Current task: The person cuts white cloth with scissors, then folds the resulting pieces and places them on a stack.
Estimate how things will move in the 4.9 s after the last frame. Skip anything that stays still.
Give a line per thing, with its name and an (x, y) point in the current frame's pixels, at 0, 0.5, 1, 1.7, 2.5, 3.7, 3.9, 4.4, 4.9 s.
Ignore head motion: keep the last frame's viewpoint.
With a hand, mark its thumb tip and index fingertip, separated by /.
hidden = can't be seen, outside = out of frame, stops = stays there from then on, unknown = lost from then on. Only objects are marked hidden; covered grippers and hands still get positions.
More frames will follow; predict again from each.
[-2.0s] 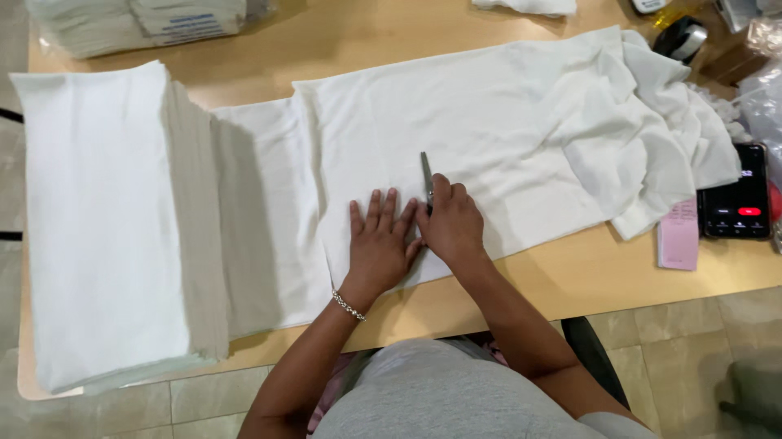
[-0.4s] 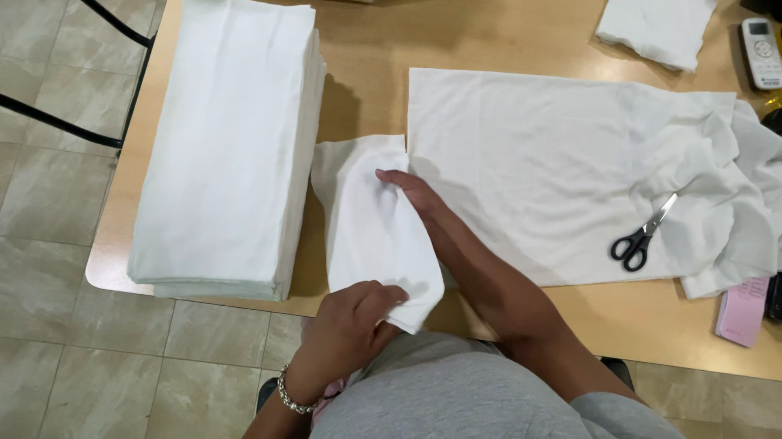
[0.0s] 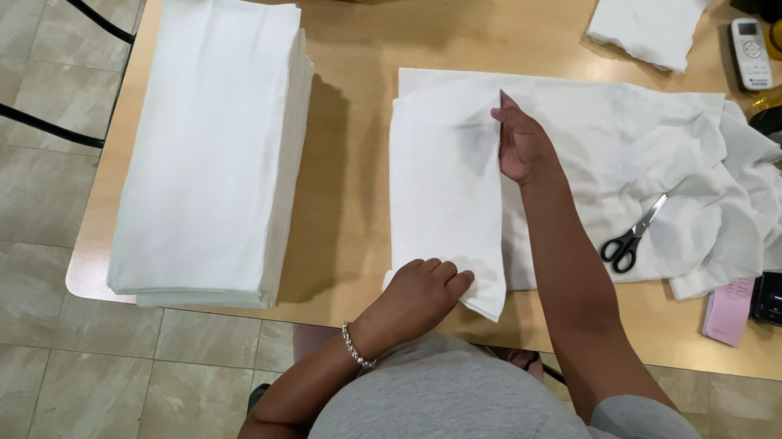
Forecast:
rectangular white cloth piece: (446, 201) (442, 210) (455, 184) (446, 179) (444, 177) (434, 179) (434, 179) (435, 179) (452, 181)
left hand: (443, 288)/(457, 283) (407, 301)/(424, 289) (437, 301)/(449, 299) (424, 280)/(429, 274) (421, 285)/(427, 279) (414, 284)/(418, 281) (413, 289)/(421, 280) (409, 300)/(421, 285) (438, 156)/(439, 138)
right hand: (494, 113)/(497, 90) (430, 114)/(444, 97) (489, 77)/(502, 73) (413, 82)/(424, 78) (423, 79)/(432, 82) (405, 69)/(408, 71) (404, 69)/(407, 69) (406, 69)/(408, 69) (472, 57)/(462, 58)

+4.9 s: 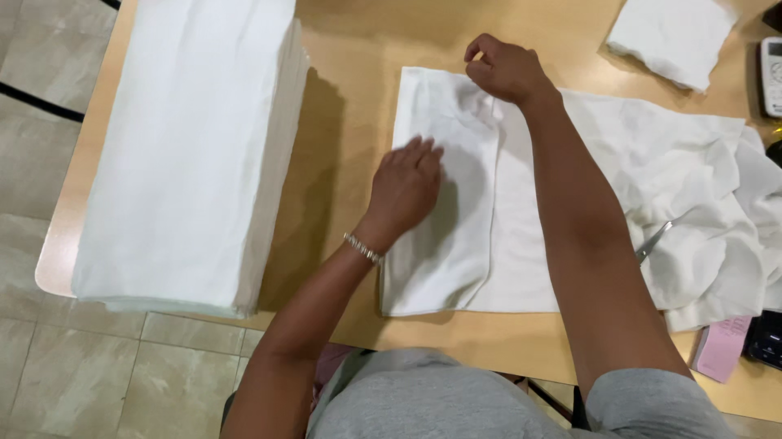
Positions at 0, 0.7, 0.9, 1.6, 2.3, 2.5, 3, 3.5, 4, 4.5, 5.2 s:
left hand: (436, 169)/(439, 150) (453, 118)/(435, 80) (454, 119)/(435, 81) (451, 249)/(449, 212) (461, 274)/(452, 216) (464, 305)/(468, 242) (393, 316)/(395, 298) (389, 312)/(390, 309) (386, 308)/(386, 306) (445, 329)/(442, 289) (390, 306)/(398, 302)
right hand: (481, 66)/(470, 65) (487, 72)/(495, 67) (496, 70)/(506, 65) (463, 315)/(471, 304) (478, 320)/(484, 316) (490, 314)/(495, 307) (489, 306)/(491, 297) (454, 318)/(456, 303) (468, 298)/(474, 279) (471, 300)/(483, 269) (478, 306)/(471, 302)

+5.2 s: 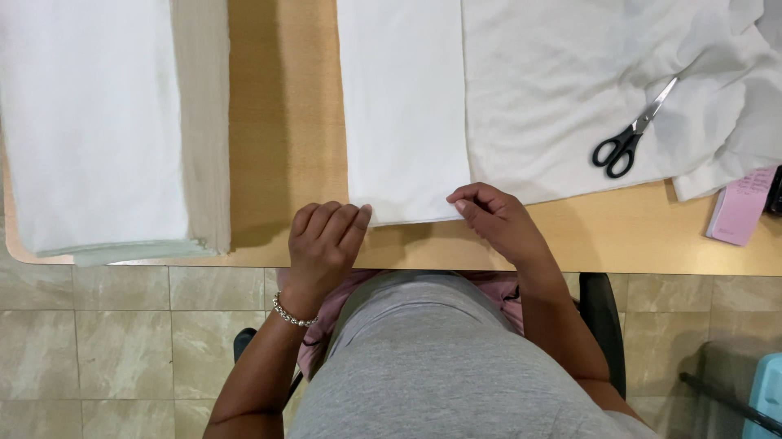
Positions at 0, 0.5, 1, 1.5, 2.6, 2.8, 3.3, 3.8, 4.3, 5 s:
black-handled scissors: (635, 129) (635, 129) (635, 129) (635, 129) (635, 129) (625, 134) (633, 171) (484, 285) (459, 262) (455, 258)
left hand: (361, 215)/(369, 209) (371, 231)/(370, 225) (452, 168)/(429, 105) (402, 42)/outside (478, 202)/(483, 145) (472, 280)/(502, 222) (440, 259)/(448, 201) (434, 217)/(434, 206) (433, 221)/(438, 205) (440, 219)/(438, 214)
right hand: (461, 204)/(453, 201) (461, 228)/(456, 222) (463, 189)/(483, 150) (426, 200)/(446, 154) (594, 157)/(611, 151) (589, 159)/(620, 153) (605, 208)/(625, 211) (461, 306)/(462, 308) (442, 286)/(441, 292) (441, 276)/(436, 282)

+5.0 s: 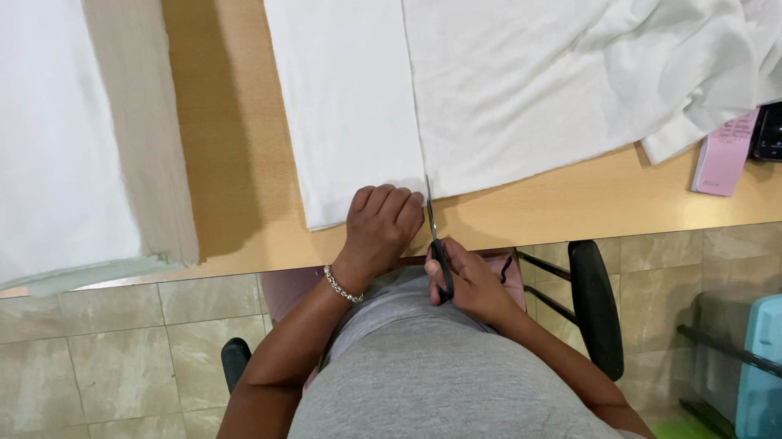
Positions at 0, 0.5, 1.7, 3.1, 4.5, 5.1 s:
black-handled scissors: (435, 241) (434, 246) (435, 233) (429, 217) (427, 202) (426, 198)
left hand: (419, 202)/(416, 197) (420, 201)/(417, 195) (411, 186)/(416, 189) (409, 198)/(412, 211) (414, 194)/(418, 213) (415, 194)/(422, 209)
right hand: (426, 262)/(422, 268) (425, 261)/(425, 269) (423, 250)/(422, 267) (421, 224)/(418, 237) (413, 206)/(420, 229) (412, 200)/(421, 223)

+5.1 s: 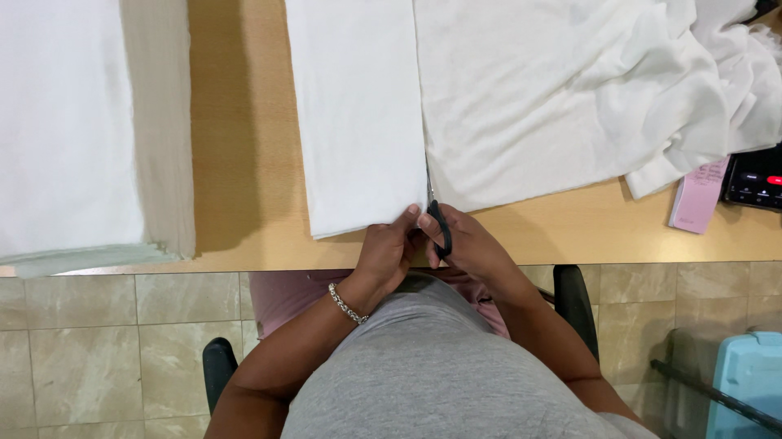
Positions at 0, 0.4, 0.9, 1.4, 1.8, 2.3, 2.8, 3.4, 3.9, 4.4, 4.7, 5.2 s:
black-handled scissors: (434, 205) (433, 199) (435, 199) (437, 199) (430, 198) (429, 193) (429, 186) (430, 181) (430, 173) (431, 166) (429, 165) (429, 157)
left hand: (415, 205)/(421, 220) (416, 207)/(422, 215) (406, 255)/(406, 231) (435, 289)/(433, 200) (440, 295)/(429, 220) (437, 290)/(428, 222) (437, 291)/(431, 221) (438, 290)/(432, 224) (437, 289)/(432, 221) (448, 261)/(433, 185) stops
right hand: (414, 209)/(421, 233) (413, 199)/(419, 224) (426, 203)/(424, 225) (426, 202)/(424, 217) (412, 206)/(415, 223) (407, 200)/(415, 223) (408, 193)/(417, 218) (408, 188)/(418, 213) (411, 180)/(420, 207) (415, 168)/(421, 201) (410, 168)/(418, 200) (410, 158)/(419, 191)

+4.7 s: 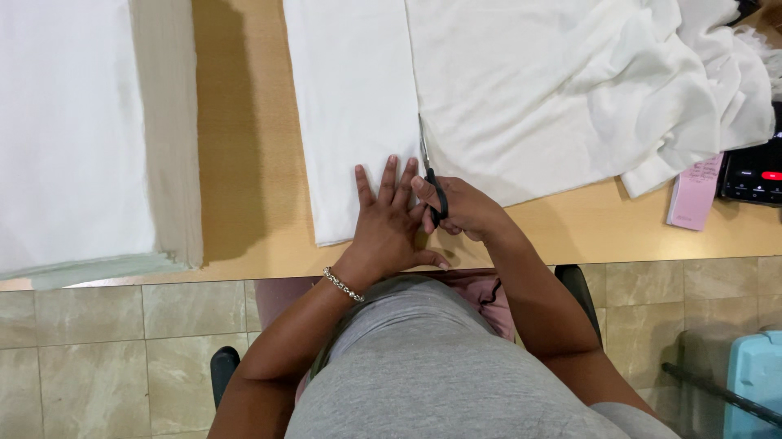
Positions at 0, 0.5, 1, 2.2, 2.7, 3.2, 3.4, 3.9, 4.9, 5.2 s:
black-handled scissors: (429, 169) (429, 162) (430, 155) (428, 144) (429, 139) (425, 132) (425, 125) (424, 117) stops
left hand: (452, 269)/(433, 191) (451, 268)/(437, 193) (451, 269)/(438, 195) (453, 268)/(441, 198) (452, 267)/(441, 197) (452, 266)/(446, 192) (453, 265)/(449, 190) (452, 265)/(450, 189) (455, 218)/(435, 151) (455, 217)/(436, 153)
right hand: (411, 173)/(420, 204) (411, 162)/(420, 195) (414, 154)/(422, 189) (408, 146)/(420, 178) (408, 137)/(421, 173) (407, 135)/(419, 169) (405, 123)/(416, 161) (405, 116)/(416, 155) (403, 110)/(416, 149) (405, 108)/(418, 147)

